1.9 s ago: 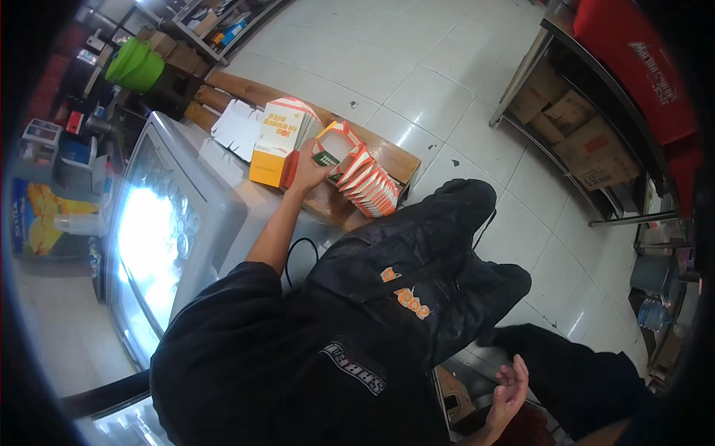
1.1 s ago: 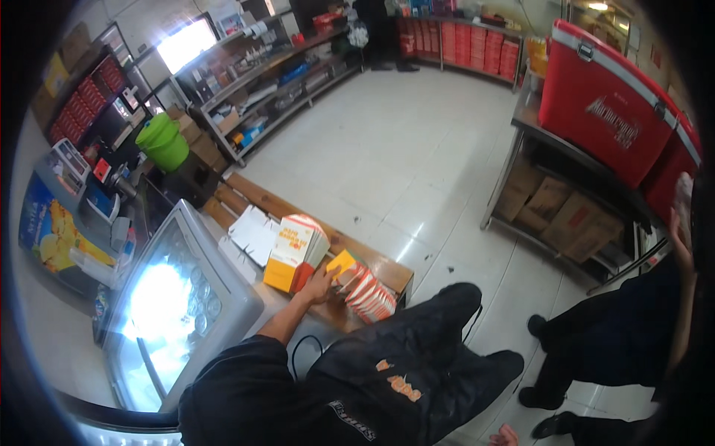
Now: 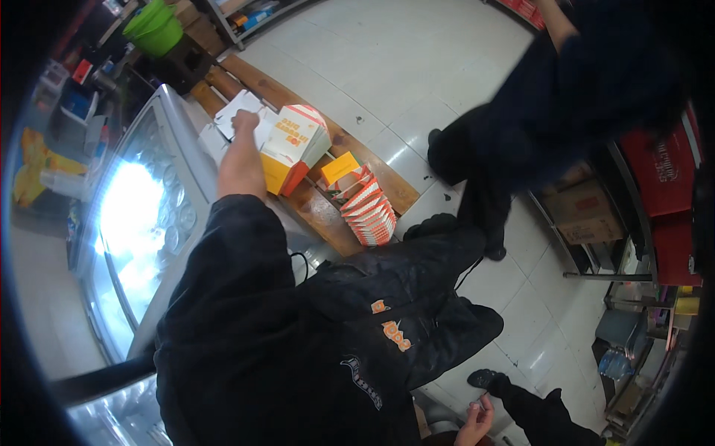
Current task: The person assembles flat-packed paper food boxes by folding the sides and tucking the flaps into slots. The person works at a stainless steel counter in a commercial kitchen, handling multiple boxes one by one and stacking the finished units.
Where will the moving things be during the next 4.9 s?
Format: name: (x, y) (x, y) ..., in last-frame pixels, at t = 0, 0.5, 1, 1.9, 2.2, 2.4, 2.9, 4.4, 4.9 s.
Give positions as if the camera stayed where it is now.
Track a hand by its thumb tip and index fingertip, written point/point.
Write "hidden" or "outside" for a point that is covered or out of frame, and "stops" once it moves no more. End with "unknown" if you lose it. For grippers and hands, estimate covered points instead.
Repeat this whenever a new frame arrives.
bunch of flat white box blanks: (244, 116) (244, 116) (242, 113) outside (581, 254) (555, 383) outside (453, 410) (442, 404)
foldable yellow, orange and white paper food box: hidden hidden hidden hidden hidden (540, 332) (484, 389) (448, 365) (440, 363)
left hand: (252, 116)/(244, 115) (271, 165)/(259, 137) (256, 144)/(257, 140) (348, 6)/(354, 7) (520, 168)/(530, 172) (504, 279)/(517, 289) (450, 318)/(462, 336) (478, 355)/(502, 346) (486, 356)/(491, 349)
right hand: (475, 406)/(482, 397) (486, 408)/(493, 406) (489, 402)/(495, 397) (487, 389)/(494, 379) (500, 392)/(513, 381) (528, 430)/(537, 417) (500, 432)/(524, 421) (476, 380)/(499, 379) (477, 372)/(493, 375)

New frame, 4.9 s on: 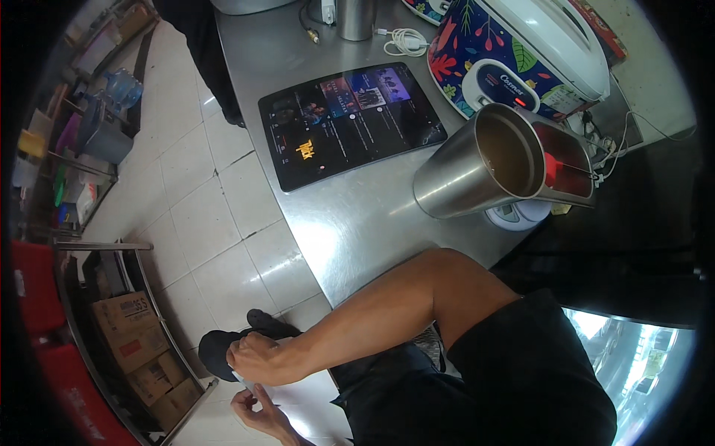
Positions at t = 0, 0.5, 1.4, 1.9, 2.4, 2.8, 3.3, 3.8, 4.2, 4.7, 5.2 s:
bunch of flat white box blanks: (307, 404) (308, 405) (301, 425) (300, 423) (295, 404) (294, 403) (294, 415) stops
foldable yellow, orange and white paper food box: (304, 404) (305, 404) (302, 414) (301, 416) (282, 429) (233, 421) (178, 410) (170, 380) (168, 360) (160, 343) (176, 350)
left hand: (255, 389)/(250, 394) (252, 401)/(248, 398) (267, 417)/(264, 421) (267, 422)/(267, 420) (245, 441)/(235, 434) outside/(192, 445) outside (164, 397)/(152, 389) (161, 362)/(153, 354) (162, 352)/(135, 355) (178, 356)/(180, 343)
right hand: (261, 367)/(241, 350) (240, 388)/(242, 364) (261, 393)/(269, 374) (254, 388)/(265, 371) (288, 387)/(257, 362) (282, 381)/(256, 360) (239, 373)/(218, 352) (194, 368)/(164, 337) (184, 359)/(164, 346) (174, 325)/(163, 323) (205, 336)/(181, 349)

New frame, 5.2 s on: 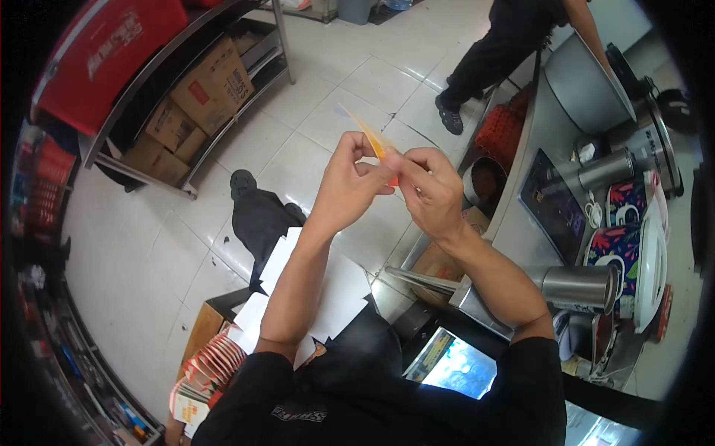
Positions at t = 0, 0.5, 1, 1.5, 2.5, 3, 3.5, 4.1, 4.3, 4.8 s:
foldable yellow, orange and white paper food box: (375, 145) (374, 144) (373, 139) (360, 143) (359, 136) (361, 155) (368, 174) (376, 175) (366, 184) (369, 188)
left hand: (394, 151)/(383, 148) (383, 158)/(374, 154) (389, 166)/(387, 158) (378, 167)/(370, 144) (352, 151)/(346, 136) (293, 133)/(304, 132) (350, 153)/(341, 143) (351, 160)/(353, 151) (351, 166)/(355, 160) (352, 165)/(358, 165)
right hand: (400, 173)/(391, 152) (404, 166)/(406, 156) (403, 162)/(403, 154) (388, 173)/(386, 165) (376, 175)/(371, 164) (401, 146)/(413, 123) (374, 177)/(384, 161) (374, 180)/(377, 170) (375, 182)/(376, 176) (378, 187)/(384, 187)

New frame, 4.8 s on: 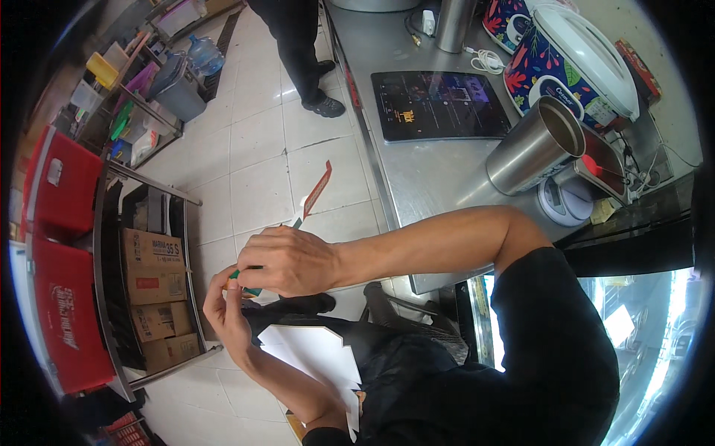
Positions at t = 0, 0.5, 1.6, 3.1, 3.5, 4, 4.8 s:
foldable yellow, orange and white paper food box: (255, 284) (267, 242) (210, 209) (225, 315) (229, 326) (211, 314) (224, 248)
left hand: (232, 279)/(239, 270) (239, 287)/(240, 277) (259, 281)/(244, 246) (231, 284)/(227, 271) (229, 287)/(219, 274) (224, 280)/(209, 265) (204, 279)/(204, 258)
right hand: (253, 283)/(256, 279) (254, 283)/(251, 275) (265, 236)/(248, 208) (242, 264)/(241, 256) (240, 273)/(238, 268) (243, 274)/(241, 267) (234, 251)/(235, 225)

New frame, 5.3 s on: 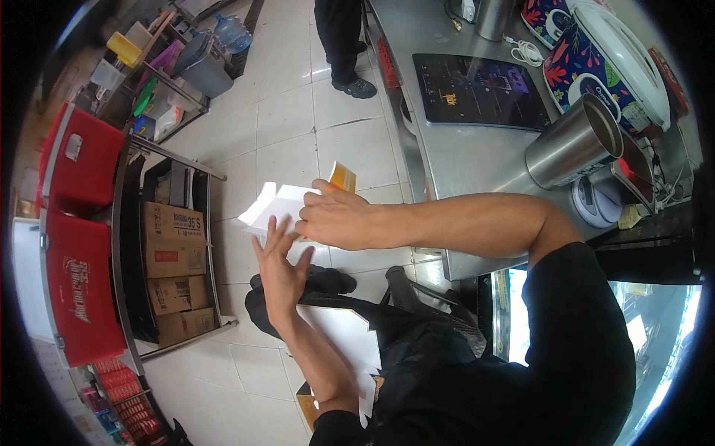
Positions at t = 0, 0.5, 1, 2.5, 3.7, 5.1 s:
foldable yellow, orange and white paper food box: (288, 210) (272, 211) (265, 236) (209, 227) (269, 247) (273, 258)
left hand: (307, 250)/(299, 228) (288, 230)/(282, 231) (276, 229)/(273, 228) (243, 263)/(233, 247) (240, 250)/(244, 248) (286, 241)/(276, 234)
right hand: (321, 231)/(314, 228) (298, 217)/(300, 212) (285, 223)/(282, 216) (277, 178)/(276, 193) (287, 251)/(271, 235) (283, 243)/(274, 238)

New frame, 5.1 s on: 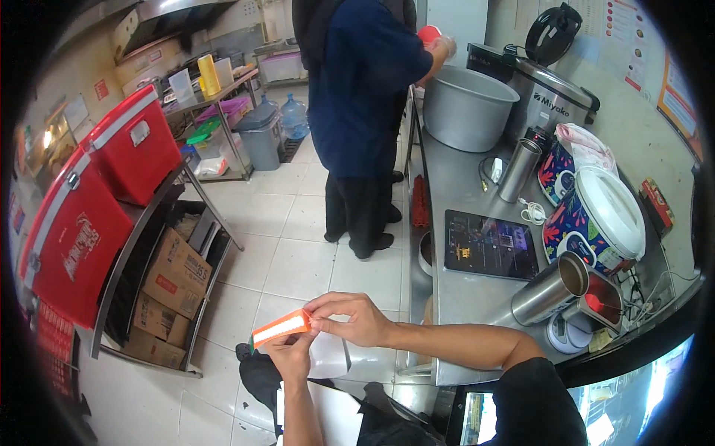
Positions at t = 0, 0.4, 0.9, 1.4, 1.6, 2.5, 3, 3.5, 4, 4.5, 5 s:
foldable yellow, orange and white paper food box: (302, 334) (291, 327) (296, 329) (292, 312) (288, 310) (322, 335) (320, 333) (275, 274) (297, 266) (268, 292) (270, 311)
left hand: (315, 325)/(308, 318) (307, 327)/(299, 319) (300, 323)/(294, 315) (299, 318)/(294, 303) (287, 318)/(291, 305) (291, 318)/(281, 314) (275, 318)/(275, 316) (260, 317)/(250, 321) (320, 322)/(306, 307) (321, 314)/(320, 308) (324, 316)/(324, 302)
right hand: (317, 326)/(310, 320) (314, 330)/(302, 322) (314, 328)/(308, 318) (311, 332)/(295, 315) (309, 336)/(295, 322) (322, 320)/(312, 315) (328, 310)/(325, 305) (320, 305)/(324, 295) (334, 292)/(334, 292) (329, 303)/(327, 300) (326, 309)/(318, 299)

